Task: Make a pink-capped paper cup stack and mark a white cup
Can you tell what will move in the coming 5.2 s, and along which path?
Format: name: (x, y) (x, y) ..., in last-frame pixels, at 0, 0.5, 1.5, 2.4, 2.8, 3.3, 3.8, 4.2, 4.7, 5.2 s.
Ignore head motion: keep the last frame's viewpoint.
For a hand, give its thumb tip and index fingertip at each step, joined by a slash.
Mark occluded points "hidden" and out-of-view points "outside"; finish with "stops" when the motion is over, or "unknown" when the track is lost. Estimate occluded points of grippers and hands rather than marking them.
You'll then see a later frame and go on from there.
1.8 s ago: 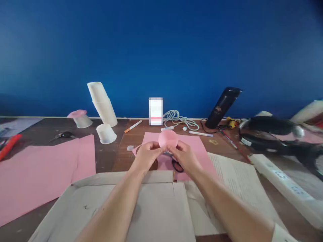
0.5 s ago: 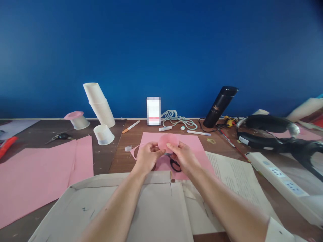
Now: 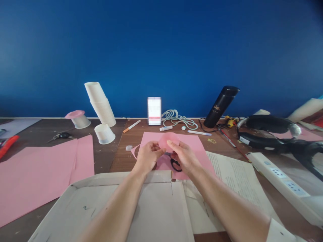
left hand: (169, 149)/(164, 145) (167, 147)/(162, 144) (169, 150)/(165, 152) (168, 148)/(163, 153) (169, 147)/(163, 152) (169, 147)/(163, 153) (167, 145)/(161, 152) (168, 147)/(165, 151) (168, 148)/(165, 152) (168, 146)/(162, 152)

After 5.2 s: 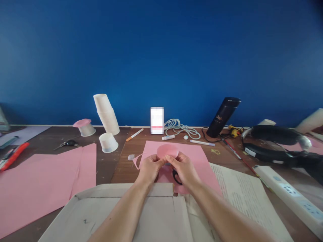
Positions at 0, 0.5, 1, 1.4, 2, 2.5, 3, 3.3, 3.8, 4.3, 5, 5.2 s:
pink paper circle: (168, 151) (162, 147) (169, 144) (172, 146) (168, 146) (163, 151) (162, 151) (163, 149) (160, 149) stops
left hand: (170, 157)/(164, 163) (158, 153)/(158, 156) (166, 159)/(166, 153) (162, 153)/(158, 150) (166, 153)/(164, 155) (162, 150)/(162, 152) (161, 151)/(161, 152) (166, 156)/(164, 156) (166, 155)/(164, 154) (165, 153)/(163, 153) stops
right hand: (168, 155)/(167, 156) (169, 155)/(169, 155) (169, 155)/(165, 152) (173, 151)/(170, 150) (170, 153)/(167, 153) (166, 157)/(166, 161) (167, 156)/(168, 162) (167, 155)/(169, 163) (167, 156)/(165, 161) (165, 157)/(164, 159) (167, 156)/(165, 157) (166, 157)/(166, 159)

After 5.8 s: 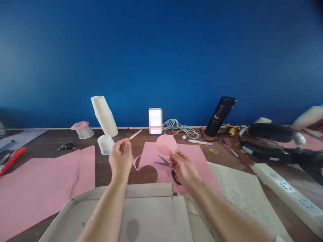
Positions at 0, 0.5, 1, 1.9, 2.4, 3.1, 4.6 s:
pink paper circle: (166, 145) (164, 149) (164, 148) (163, 151) (176, 142) (170, 144) (155, 156)
short white paper cup: (105, 145) (105, 145) (106, 140) (142, 156) (153, 158) (157, 159) (156, 170)
left hand: (129, 143)/(129, 141) (114, 142)/(89, 141) (116, 139)/(101, 137) (145, 155)/(137, 148) (154, 159)/(145, 148) (160, 163)/(149, 149) unknown
right hand: (172, 151)/(173, 155) (170, 154)/(172, 159) (171, 153)/(172, 157) (172, 154)/(171, 157) (181, 147)/(181, 149) (177, 150)/(178, 152) (164, 158)/(167, 163)

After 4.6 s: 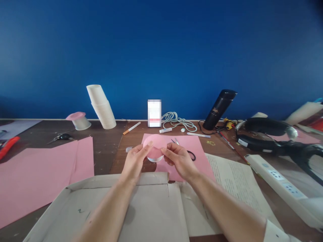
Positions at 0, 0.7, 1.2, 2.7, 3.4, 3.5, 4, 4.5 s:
right hand: (163, 148)/(166, 153) (167, 145)/(167, 150) (164, 148)/(166, 151) (162, 149)/(163, 153) (160, 151)/(163, 155) (164, 148)/(161, 154) (157, 154)/(161, 158) (159, 152)/(163, 157)

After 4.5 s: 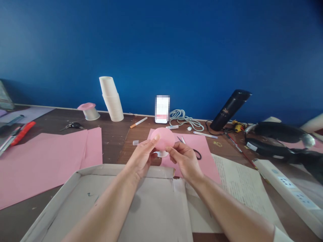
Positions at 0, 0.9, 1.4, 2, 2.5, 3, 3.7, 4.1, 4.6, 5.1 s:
pink paper circle: (163, 139) (160, 139) (159, 139) (163, 142) (169, 135) (142, 128) (149, 135) (157, 141) (158, 148) (157, 151)
short white paper cup: (162, 153) (162, 153) (162, 153) (162, 153) (162, 153) (163, 146) (212, 137) (215, 137) stops
white glue stick: (173, 127) (173, 127) (173, 127) (173, 127) (173, 127) (173, 127) (173, 127) (173, 127) (168, 123) (162, 139)
right hand: (168, 147)/(170, 152) (166, 147)/(168, 152) (165, 149)/(165, 151) (172, 143)/(173, 149) (175, 140)/(176, 145) (160, 154)/(169, 134) (207, 129)/(218, 120) (177, 125)/(174, 121) (171, 127)/(169, 125) (164, 145)/(163, 138)

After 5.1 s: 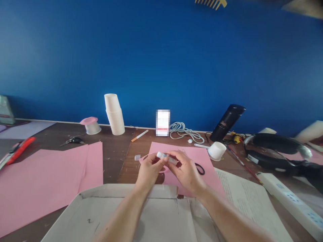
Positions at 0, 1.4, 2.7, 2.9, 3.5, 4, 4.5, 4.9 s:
white glue stick: (167, 157) (162, 156) stops
right hand: (167, 161)/(166, 153) (169, 163)/(170, 157) (169, 163)/(170, 156) (170, 159)/(169, 162) (170, 157)/(169, 163) (171, 158)/(169, 160) (168, 161)/(167, 156) (172, 155)/(167, 159)

